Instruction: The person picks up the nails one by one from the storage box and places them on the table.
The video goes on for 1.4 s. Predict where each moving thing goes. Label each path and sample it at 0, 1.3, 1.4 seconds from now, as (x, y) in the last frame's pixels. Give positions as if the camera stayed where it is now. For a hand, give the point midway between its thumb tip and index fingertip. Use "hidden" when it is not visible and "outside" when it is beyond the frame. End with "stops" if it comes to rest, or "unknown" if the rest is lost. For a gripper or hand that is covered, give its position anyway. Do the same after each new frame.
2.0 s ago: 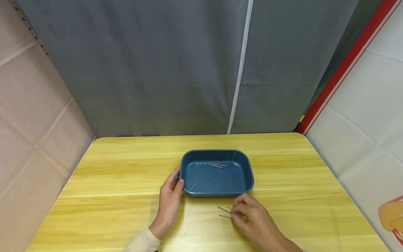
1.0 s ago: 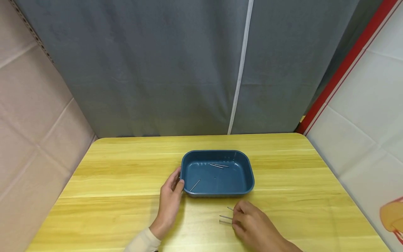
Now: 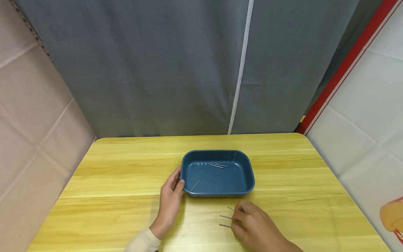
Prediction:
right hand: (234, 226) (247, 170) (247, 170)

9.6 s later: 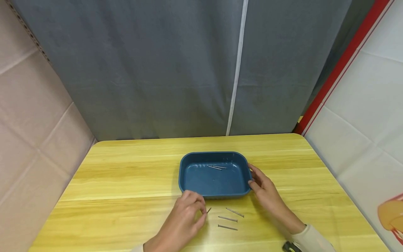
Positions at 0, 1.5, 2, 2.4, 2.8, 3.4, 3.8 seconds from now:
steel nail: (207, 213) (207, 224) (207, 224) (206, 225) stops
left hand: (205, 218) (199, 226) (199, 225) (213, 231) (220, 230) (215, 195) (214, 188)

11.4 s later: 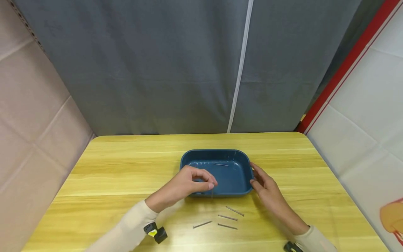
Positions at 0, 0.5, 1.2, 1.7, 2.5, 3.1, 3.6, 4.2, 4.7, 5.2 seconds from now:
steel nail: (212, 194) (204, 203) (197, 217) (201, 228) hidden hidden hidden hidden (203, 229) (203, 229)
left hand: (214, 188) (206, 196) (202, 212) (206, 225) (208, 227) (211, 224) (208, 225) (222, 230) (221, 203) (220, 172)

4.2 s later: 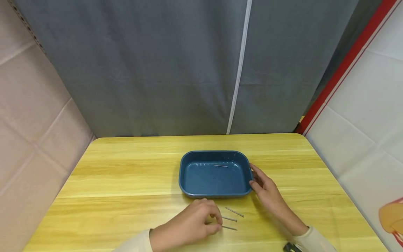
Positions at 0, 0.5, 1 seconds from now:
left hand: (222, 230) (221, 204) (219, 172)

